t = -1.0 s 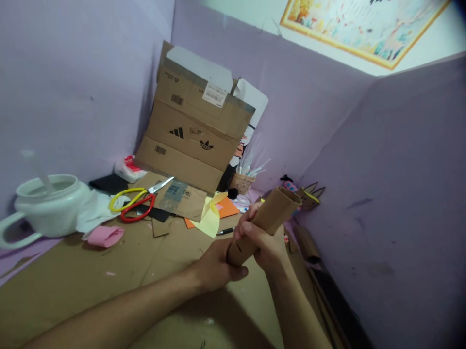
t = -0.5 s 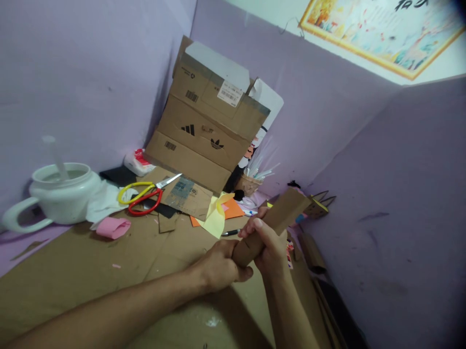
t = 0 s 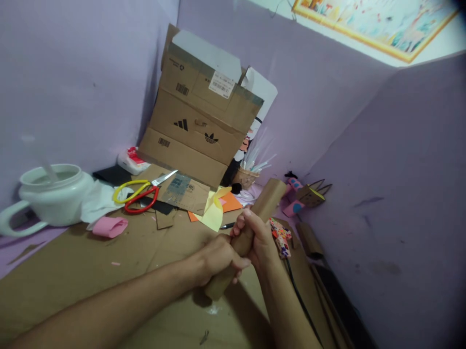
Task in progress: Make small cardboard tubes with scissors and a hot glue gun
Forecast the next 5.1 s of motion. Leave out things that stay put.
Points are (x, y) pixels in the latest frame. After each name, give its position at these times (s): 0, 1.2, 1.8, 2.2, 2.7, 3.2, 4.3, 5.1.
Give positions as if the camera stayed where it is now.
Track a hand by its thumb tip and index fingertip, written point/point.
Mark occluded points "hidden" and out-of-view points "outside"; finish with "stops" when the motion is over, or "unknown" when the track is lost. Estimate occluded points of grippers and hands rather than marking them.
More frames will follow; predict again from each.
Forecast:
brown cardboard tube: (261, 213) (270, 211) (221, 244) (167, 279) (167, 279) (188, 251) (221, 217) (218, 212)
brown cardboard tube: (224, 275) (219, 222) (217, 262) (233, 242) (236, 243) (237, 241) (224, 258) (237, 246)
left hand: (249, 265)/(246, 255) (208, 233)/(215, 220) (201, 262)/(216, 242) (214, 221)/(211, 213) (188, 212)/(172, 217) (185, 220)/(182, 217) (224, 224)/(219, 218) (212, 212)/(198, 190)
right hand: (244, 209)/(246, 218) (251, 213)/(254, 218) (236, 237)/(228, 238) (234, 244)/(226, 244) (229, 247)/(228, 244) (240, 231)/(226, 238) (226, 248)/(213, 251) (235, 245)/(231, 231)

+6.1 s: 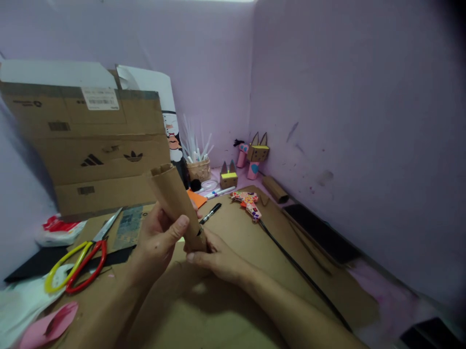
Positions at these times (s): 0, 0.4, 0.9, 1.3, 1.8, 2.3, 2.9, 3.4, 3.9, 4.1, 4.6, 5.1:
brown cardboard tube: (177, 205) (190, 202) (172, 202) (140, 208) (139, 210) (144, 213) (160, 219) (170, 212) (169, 207) (168, 209) (161, 212) (137, 203)
brown cardboard tube: (197, 246) (197, 247) (200, 253) (198, 276) (196, 279) (202, 279) (213, 281) (212, 281) (210, 282) (209, 285) (211, 279) (214, 237)
left hand: (190, 215)/(189, 209) (193, 215)/(192, 209) (199, 213)/(196, 209) (198, 206)/(194, 208) (193, 206)/(198, 219) (195, 206)/(196, 217) (203, 210)/(198, 216) (205, 210)/(204, 215) (206, 217)/(207, 220) (205, 224)/(208, 219) (200, 222)/(212, 228) (193, 229)/(196, 217)
right hand: (189, 261)/(186, 244) (185, 255)/(185, 238) (200, 242)/(184, 234) (200, 241)/(183, 248) (196, 242)/(185, 251) (184, 265)/(185, 249) (190, 263)/(191, 251) (192, 265)/(194, 255) (195, 273)/(193, 256) (194, 279)/(192, 263) (192, 276)/(195, 260) (201, 249)/(206, 244)

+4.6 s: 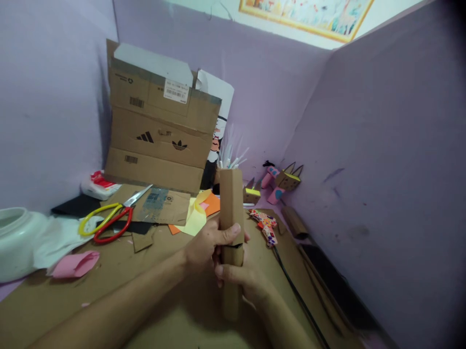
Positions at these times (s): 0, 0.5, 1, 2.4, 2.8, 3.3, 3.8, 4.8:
brown cardboard tube: (232, 207) (223, 197) (222, 228) (220, 210) (225, 212) (231, 208) (227, 219) (220, 238)
brown cardboard tube: (232, 282) (241, 244) (264, 242) (229, 255) (230, 255) (242, 255) (260, 216) (280, 214)
left hand: (243, 227)/(245, 236) (237, 230)/(235, 220) (206, 230)/(217, 222) (237, 226)/(239, 214) (243, 233)/(244, 222) (256, 230)/(245, 218) unknown
right hand: (216, 271)/(218, 258) (226, 251)/(232, 248) (233, 247)/(250, 230) (208, 254)/(213, 237) (209, 255)/(213, 230) (223, 251)/(237, 215) (252, 226)/(249, 217) (274, 217)/(269, 215)

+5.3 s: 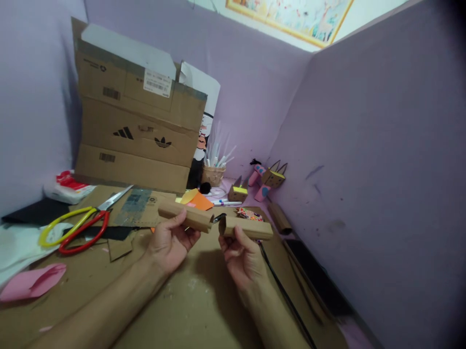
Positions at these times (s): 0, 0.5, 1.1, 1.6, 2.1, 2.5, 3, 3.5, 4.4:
brown cardboard tube: (186, 216) (190, 220) (193, 225) (208, 216) (205, 239) (222, 266) (213, 273) (211, 274) (213, 259)
brown cardboard tube: (246, 228) (248, 230) (254, 231) (268, 226) (252, 229) (261, 226) (248, 216) (248, 216) (245, 224)
left hand: (187, 212)/(188, 206) (193, 218)/(193, 209) (200, 223)/(197, 214) (194, 214)/(191, 210) (194, 249)/(207, 238) (227, 293)/(224, 277) (234, 283)/(226, 271) (233, 277)/(221, 273) (222, 272)/(220, 260)
right hand: (235, 224)/(241, 219) (233, 229)/(240, 219) (234, 227)/(236, 216) (245, 221)/(250, 213) (229, 234)/(234, 219) (240, 231)/(242, 223) (247, 216)/(237, 217) (247, 217)/(236, 222) (233, 228)/(232, 224)

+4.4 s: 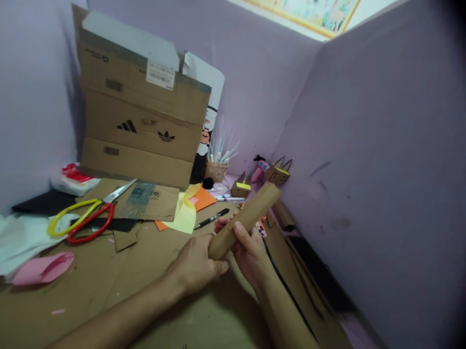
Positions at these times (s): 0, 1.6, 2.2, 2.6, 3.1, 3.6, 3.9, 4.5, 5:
brown cardboard tube: (216, 252) hidden hidden hidden hidden (204, 251) (172, 243) (188, 213) (191, 212)
brown cardboard tube: (248, 218) (235, 232) (234, 234) (237, 227) (240, 227) (241, 204) (217, 210) (196, 274) (205, 243)
left hand: (225, 265)/(223, 254) (177, 290)/(201, 249) (184, 294)/(199, 268) (201, 293)/(205, 263) (206, 291)/(207, 259) (187, 275)/(192, 262) (150, 258)/(161, 249) (183, 258)/(201, 239) (107, 222)/(107, 220)
right hand: (236, 222)/(235, 218) (227, 231)/(230, 223) (226, 232)/(229, 222) (226, 232)/(229, 223) (226, 232)/(225, 227) (221, 213)/(224, 213) (205, 214)/(209, 217) (178, 271)/(179, 249) (201, 238)/(195, 240)

